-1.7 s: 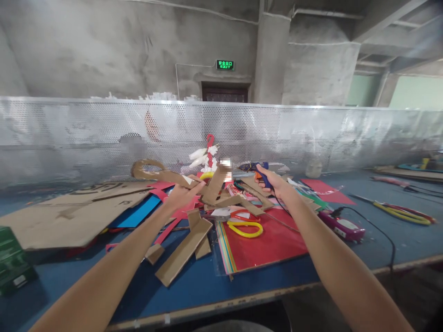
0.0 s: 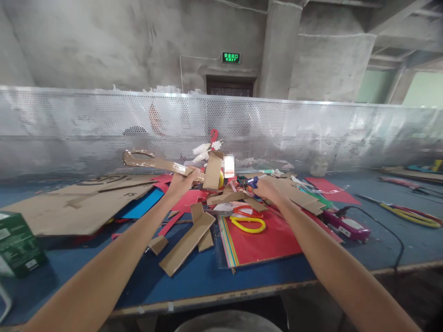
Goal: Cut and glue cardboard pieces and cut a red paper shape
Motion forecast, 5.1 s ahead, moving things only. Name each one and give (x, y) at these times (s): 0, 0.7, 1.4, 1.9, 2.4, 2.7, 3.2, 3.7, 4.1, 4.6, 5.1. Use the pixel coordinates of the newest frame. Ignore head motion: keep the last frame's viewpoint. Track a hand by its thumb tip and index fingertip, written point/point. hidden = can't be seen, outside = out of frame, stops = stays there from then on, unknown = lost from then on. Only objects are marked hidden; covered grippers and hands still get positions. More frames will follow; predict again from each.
cardboard box with long looped handle: (190, 171) (190, 171) (190, 171) (188, 169) (196, 177) (197, 179) stops
short cardboard strip: (226, 197) (226, 197) (221, 198) (229, 180) (231, 171) (231, 171) (232, 172) (233, 171) (234, 173) (235, 172) (238, 173)
left hand: (200, 170)/(200, 172) (200, 171)/(199, 172) (200, 171)/(199, 173) (194, 167)/(195, 169) (206, 174)/(206, 178) (209, 177)/(210, 181) (211, 177)/(212, 179) (210, 175)/(210, 179) (211, 176)/(211, 179) stops
right hand: (253, 190)/(256, 188) (249, 191)/(250, 190) (229, 199)/(224, 192) (237, 186)/(237, 182) (231, 178)/(234, 177) (228, 180)/(232, 179) (228, 179)/(234, 180) (229, 178)/(233, 177) (227, 181)/(231, 181) (228, 180)/(230, 181) (232, 172)/(233, 177)

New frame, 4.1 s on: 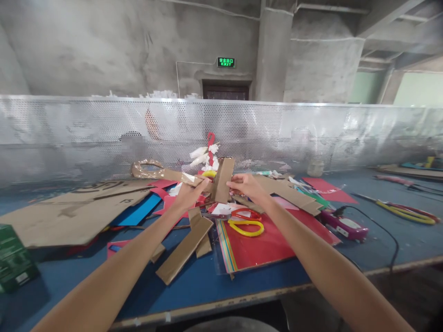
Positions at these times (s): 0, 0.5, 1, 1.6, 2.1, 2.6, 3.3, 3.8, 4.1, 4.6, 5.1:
cardboard box with long looped handle: (195, 182) (196, 181) (196, 185) (197, 185) (196, 182) (196, 182) (195, 178) (214, 179) (224, 174) (211, 181) (209, 180)
short cardboard strip: (224, 180) (224, 179) (226, 181) (227, 181) (224, 178) (224, 178) (222, 175) (221, 172) (224, 170) hidden hidden
left hand: (208, 180)/(208, 183) (208, 180)/(208, 183) (210, 182)/(210, 184) (209, 182)/(210, 185) (206, 179)/(207, 181) (207, 179)/(208, 182) (206, 177)/(206, 180) (205, 174)/(208, 180) (212, 190)/(209, 201) (203, 196)/(206, 186) (198, 191)/(201, 184)
right hand: (225, 184)/(228, 184) (225, 184)/(228, 184) (229, 176)/(230, 180) (229, 176)/(231, 182) (227, 178)/(230, 181) (225, 184)/(227, 185) (228, 177)/(231, 182) (231, 174)/(234, 178) (235, 170)/(241, 173) (222, 178)/(230, 181) (224, 177)/(227, 179)

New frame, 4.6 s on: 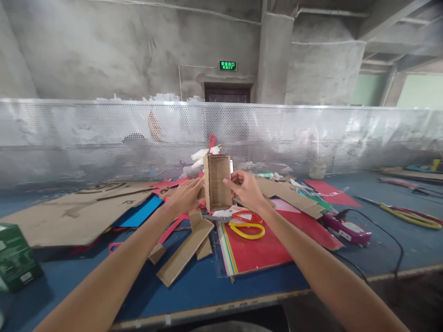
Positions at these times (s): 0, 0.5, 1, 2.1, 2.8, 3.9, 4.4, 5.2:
blue hot glue gun: (248, 192) (246, 191) (245, 189) (250, 163) (241, 169) (245, 167) stops
cardboard box with long looped handle: (212, 183) (210, 182) (201, 180) (198, 182) (206, 187) stops
left hand: (204, 198)/(207, 188) (199, 193)/(202, 186) (192, 192)/(193, 190) (190, 195)/(190, 194) (197, 195)/(200, 192) stops
right hand: (223, 180)/(231, 183) (225, 180)/(228, 181) (246, 194)/(251, 193) (247, 173)/(248, 171) (234, 173)/(236, 181) (239, 170)/(242, 182) (238, 171)/(239, 178) (241, 170)/(239, 176)

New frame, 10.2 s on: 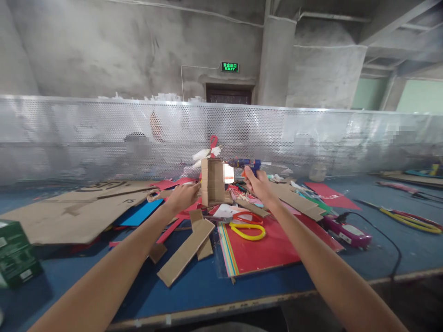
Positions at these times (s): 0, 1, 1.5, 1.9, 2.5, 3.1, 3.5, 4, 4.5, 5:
cardboard box with long looped handle: (208, 183) (201, 175) stops
left hand: (197, 193)/(201, 188) (191, 191)/(193, 188) stops

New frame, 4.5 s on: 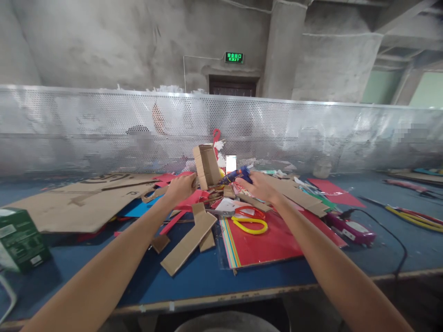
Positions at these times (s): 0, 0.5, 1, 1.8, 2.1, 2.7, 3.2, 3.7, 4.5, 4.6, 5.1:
blue hot glue gun: (240, 173) (242, 173) (242, 173) (236, 178) (236, 178) (241, 174) (243, 174) (241, 174) (249, 182) (249, 183) (245, 183)

